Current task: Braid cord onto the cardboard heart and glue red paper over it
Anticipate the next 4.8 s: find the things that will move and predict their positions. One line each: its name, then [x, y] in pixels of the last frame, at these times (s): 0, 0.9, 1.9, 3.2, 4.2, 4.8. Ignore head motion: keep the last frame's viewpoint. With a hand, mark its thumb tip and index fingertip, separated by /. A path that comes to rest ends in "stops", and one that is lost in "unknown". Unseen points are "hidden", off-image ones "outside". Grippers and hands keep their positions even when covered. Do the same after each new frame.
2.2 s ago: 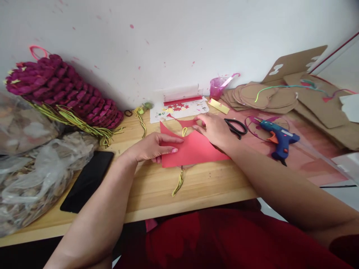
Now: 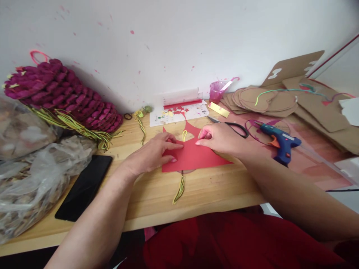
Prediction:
left hand: [176, 157]/[186, 147] [166, 154]/[179, 141] [174, 161]/[178, 144] [183, 165]/[189, 146] [186, 165]/[190, 147] [187, 165]/[191, 147]
right hand: [197, 142]/[201, 140] [200, 146]/[201, 140] [201, 145]/[201, 140] [203, 145]/[200, 140] [205, 138]/[202, 142] [205, 141]/[205, 145]

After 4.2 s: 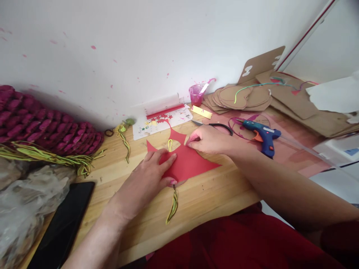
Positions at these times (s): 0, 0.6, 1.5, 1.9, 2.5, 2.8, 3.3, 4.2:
red paper sheet with curved cutouts: [182, 162] [181, 162] [181, 162] [181, 162] [181, 162] [182, 163] [182, 163] [176, 169]
right hand: [190, 144]/[189, 148] [191, 147]/[192, 150] [191, 149]/[192, 151] [192, 147]/[190, 150] [192, 147]/[189, 149] [193, 145]/[192, 149] [191, 149]/[187, 148] [184, 168]/[182, 162]

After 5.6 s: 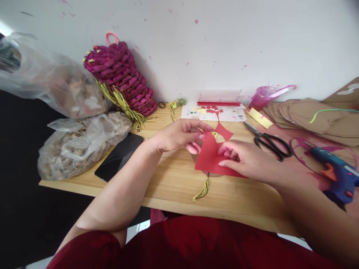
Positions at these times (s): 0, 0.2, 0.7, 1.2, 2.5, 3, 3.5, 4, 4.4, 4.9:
red paper sheet with curved cutouts: [216, 159] [212, 158] [211, 158] [211, 158] [216, 159] [219, 158] [222, 157] [224, 158] [215, 159] [203, 161]
left hand: [206, 139]/[212, 131] [199, 136]/[203, 129] [194, 147]/[196, 133] [194, 147]/[197, 135] [211, 161]/[218, 160] [215, 163]/[217, 161] [215, 165]/[218, 157] [210, 161]/[222, 151] [209, 157]/[231, 134] [195, 149]/[211, 154]
right hand: [222, 161]/[221, 156] [221, 161]/[220, 156] [221, 161]/[220, 156] [223, 162]/[222, 158] [218, 178]/[217, 155] [221, 175]/[223, 158] [278, 166]/[279, 169] [242, 173]/[248, 160] [230, 188]/[222, 157] unknown

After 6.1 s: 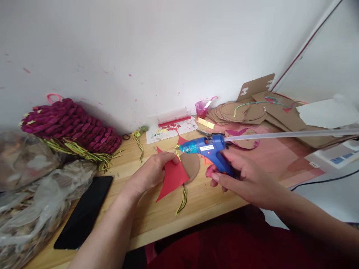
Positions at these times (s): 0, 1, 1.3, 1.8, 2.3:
blue hot glue gun: [210, 147] [200, 152] stops
right hand: [211, 173]/[215, 171] [197, 160]/[210, 166] stops

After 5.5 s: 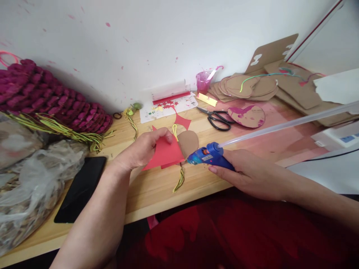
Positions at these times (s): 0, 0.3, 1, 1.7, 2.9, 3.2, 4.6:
red paper sheet with curved cutouts: hidden [170, 151] [183, 146] stops
blue hot glue gun: [211, 155] [219, 153] [236, 136] [225, 128] [205, 118] [205, 118] [203, 121]
right hand: [210, 166]/[219, 170] [218, 167]/[231, 173] [240, 148]/[232, 160] [223, 136]/[219, 145] [199, 121]/[195, 126] [197, 123]/[197, 127] [196, 126]/[194, 131]

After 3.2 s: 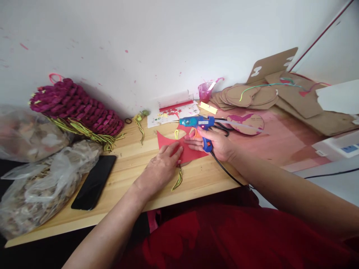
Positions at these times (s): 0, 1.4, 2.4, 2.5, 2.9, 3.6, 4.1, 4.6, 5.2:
blue hot glue gun: [202, 125] [200, 127] [201, 126] [201, 126] [202, 123] [205, 120] [207, 120] stops
left hand: [178, 160]/[183, 149] [179, 162]/[185, 151] [166, 162]/[166, 150] [169, 162]/[169, 151] [161, 153]/[163, 156] [151, 130]/[155, 130] [154, 133]/[153, 133] [147, 131]/[150, 134] [146, 130]/[146, 128]
right hand: [195, 129]/[195, 132] [194, 131]/[192, 135] [195, 130]/[194, 134] [195, 130]/[192, 136] [197, 128]/[193, 135] [200, 126]/[197, 132] [200, 125]/[197, 131] [202, 124]/[197, 131] [203, 124]/[198, 131]

